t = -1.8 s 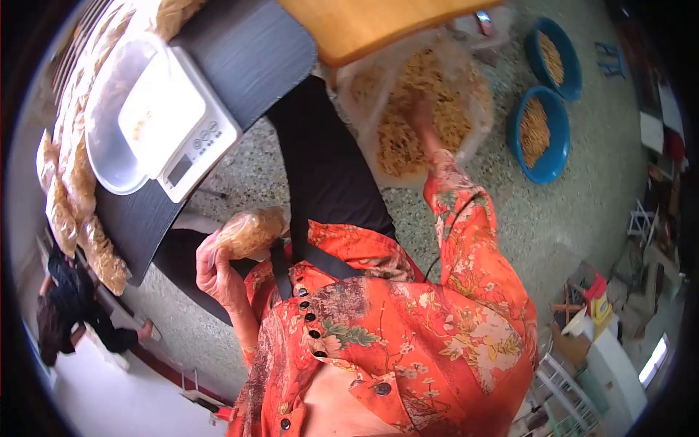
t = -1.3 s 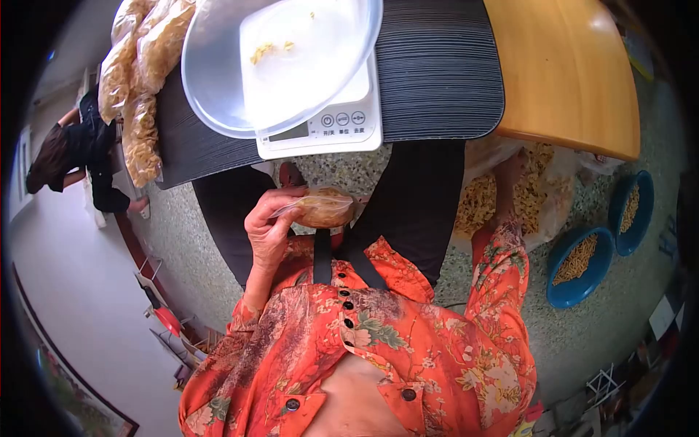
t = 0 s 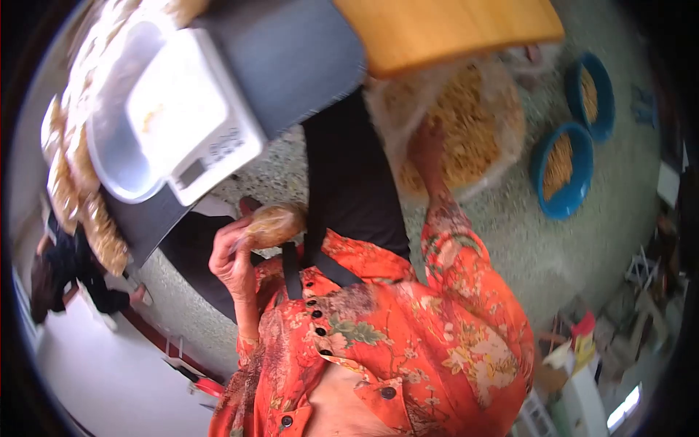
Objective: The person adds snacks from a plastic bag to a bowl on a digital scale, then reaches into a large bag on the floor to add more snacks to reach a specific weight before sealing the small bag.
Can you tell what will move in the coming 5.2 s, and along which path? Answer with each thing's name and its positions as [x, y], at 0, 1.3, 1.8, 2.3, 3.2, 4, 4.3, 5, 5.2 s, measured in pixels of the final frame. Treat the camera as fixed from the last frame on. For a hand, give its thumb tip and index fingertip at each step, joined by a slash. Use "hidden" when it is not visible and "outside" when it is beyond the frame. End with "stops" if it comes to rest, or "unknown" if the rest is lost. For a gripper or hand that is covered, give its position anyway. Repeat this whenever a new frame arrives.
small zip bag of yellow snacks: [273, 226] [277, 222] [276, 222] [275, 222] [274, 221] [275, 224] [275, 221] [278, 210] [281, 210]
handful of yellow snack strips: hidden hidden hidden hidden hidden [462, 134] [469, 132] [490, 130] [495, 130]
left hand: [250, 235]/[247, 231] [250, 235]/[247, 231] [249, 234]/[247, 231] [250, 234]/[248, 231] [248, 234]/[245, 231] [251, 234]/[247, 230] [250, 232]/[247, 229] [258, 216]/[254, 213] [266, 214]/[263, 212]
right hand: [408, 137]/[424, 112] [409, 131]/[423, 107] [420, 130]/[427, 113] [415, 132]/[428, 99] [418, 132]/[433, 111] [463, 135]/[472, 123] [464, 134]/[474, 119] [487, 125]/[496, 112] [493, 127]/[504, 110]

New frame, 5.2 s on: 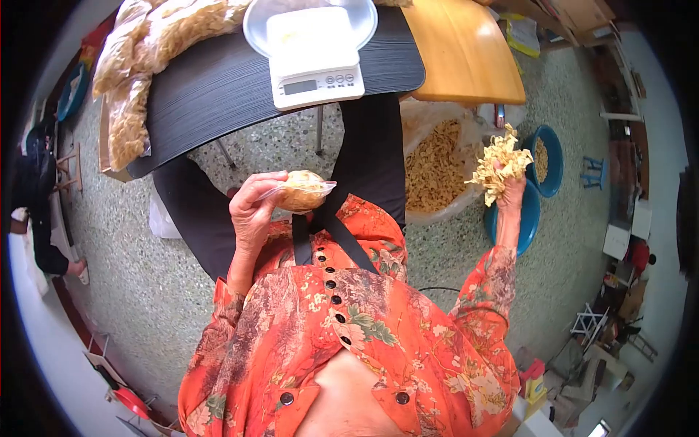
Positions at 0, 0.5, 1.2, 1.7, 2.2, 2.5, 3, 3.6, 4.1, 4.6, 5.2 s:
small zip bag of yellow snacks: [300, 191] [294, 191] [294, 192] [291, 194] [293, 193] [294, 193] [291, 193] [291, 193] [288, 201] [285, 203] [280, 212]
handful of yellow snack strips: [500, 164] [525, 136] outside [320, 8] [309, 18] [313, 20] [301, 14] stops
left hand: [281, 191]/[281, 186] [279, 188]/[279, 183] [277, 191]/[276, 184] [276, 192]/[274, 185] [275, 193]/[273, 185] [276, 192]/[274, 185] [275, 193]/[273, 185] [273, 191]/[271, 184] [276, 199]/[275, 192] stops
right hand: [497, 164]/[506, 152] [524, 135]/[529, 117] outside [347, 20]/outside [335, 35]/outside [339, 33]/outside [325, 9]/outside [299, 91]/[308, 72] [300, 201]/[298, 184] [298, 198]/[302, 194] [289, 205]/[293, 201]

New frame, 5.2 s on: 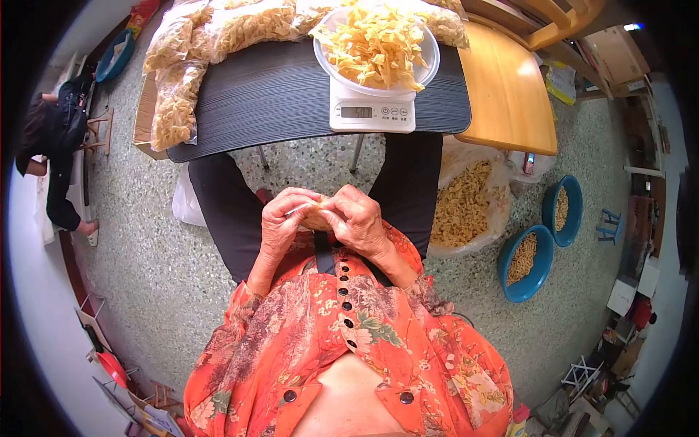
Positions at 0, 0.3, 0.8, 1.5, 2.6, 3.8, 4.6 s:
pinch of yellow snack strips: hidden hidden hidden hidden [418, 3] [485, 50] [409, 17]
right hand: [325, 212]/[330, 209] [328, 211]/[334, 209] [398, 143]/[408, 142] [400, 44]/[417, 40] outside/[432, 1] [509, 61]/[517, 54] [419, 16]/[426, 8]

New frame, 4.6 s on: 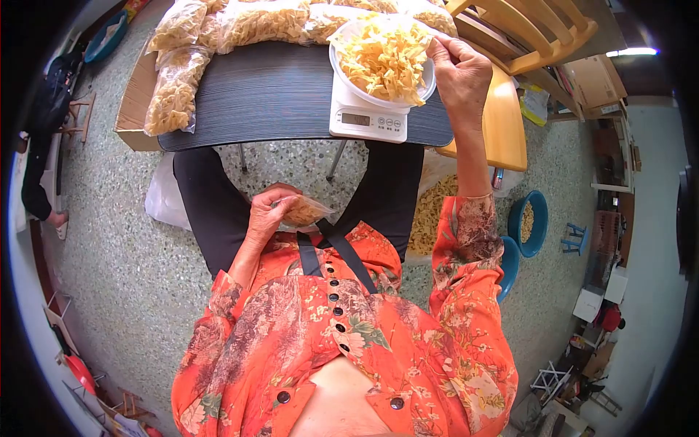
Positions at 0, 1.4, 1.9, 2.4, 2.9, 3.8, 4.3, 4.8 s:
pinch of yellow snack strips: [418, 38] [436, 35] [429, 30] [433, 35] [433, 44] [427, 29] [423, 25] [426, 23]
right hand: [429, 39]/[434, 33] [448, 26]/[449, 34] [440, 21]/[437, 26] [444, 19]/[439, 18] [445, 24]/[443, 22] [431, 33]/[426, 30] [430, 29]/[434, 26] [431, 20]/[434, 21]

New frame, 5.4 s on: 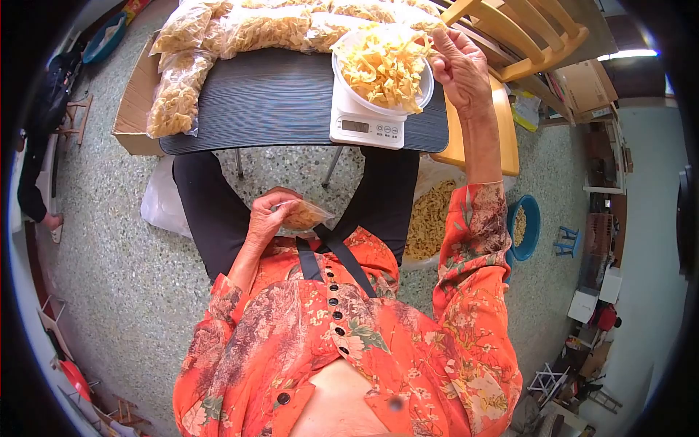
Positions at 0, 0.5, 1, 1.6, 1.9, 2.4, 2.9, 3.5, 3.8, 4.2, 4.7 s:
small zip bag of yellow snacks: [303, 216] [303, 216] [302, 216] [303, 215] [304, 216] [303, 216] [305, 215] [318, 218] [305, 210] [292, 213] [290, 218]
pinch of yellow snack strips: [428, 37] [438, 34] [417, 40] [398, 49] [404, 46] [414, 41] [451, 178] hidden hidden hidden hidden
left hand: [294, 204]/[298, 201] [295, 204]/[299, 201] [295, 204]/[298, 202] [295, 203]/[298, 201] [296, 203]/[299, 202] [296, 204]/[299, 203] [297, 203]/[301, 200] [310, 211]/[315, 205] [292, 197]/[296, 192] [287, 201]/[291, 195] [286, 203]/[289, 194]
right hand: [436, 31]/[432, 29] [437, 40]/[434, 32] [415, 42]/[417, 38] [400, 48]/[406, 45] [366, 80]/[377, 69] [411, 41]/[411, 39] [462, 182]/[458, 179] [327, 224]/[339, 197] [319, 216]/[327, 193] [309, 211]/[311, 197] [293, 211]/[293, 192]

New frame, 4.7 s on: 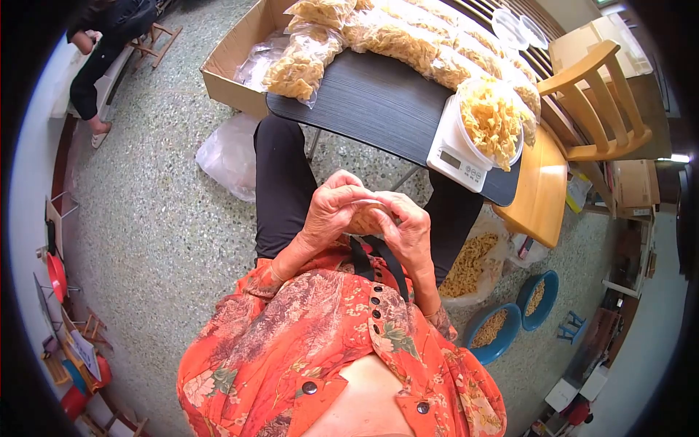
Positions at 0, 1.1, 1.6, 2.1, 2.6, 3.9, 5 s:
small zip bag of yellow snacks: [366, 217] [370, 191] [369, 194] [373, 189] [361, 198] [360, 209] [348, 179]
large filled clear bag of snacks: [301, 64] [301, 64] [301, 64] [301, 64] [301, 64] [297, 71] [322, 61]
left hand: [366, 202]/[374, 196] [375, 224]/[379, 176] [378, 210]/[379, 176] [369, 231]/[371, 176] [346, 231]/[350, 187] [304, 89]/[281, 51] [277, 44]/[261, 40]
right hand: [371, 212]/[376, 195] [391, 170]/[387, 167] [388, 174]/[386, 171] [398, 169]/[394, 169] [386, 176]/[381, 174] [386, 193]/[383, 190] [378, 150]/[372, 153]

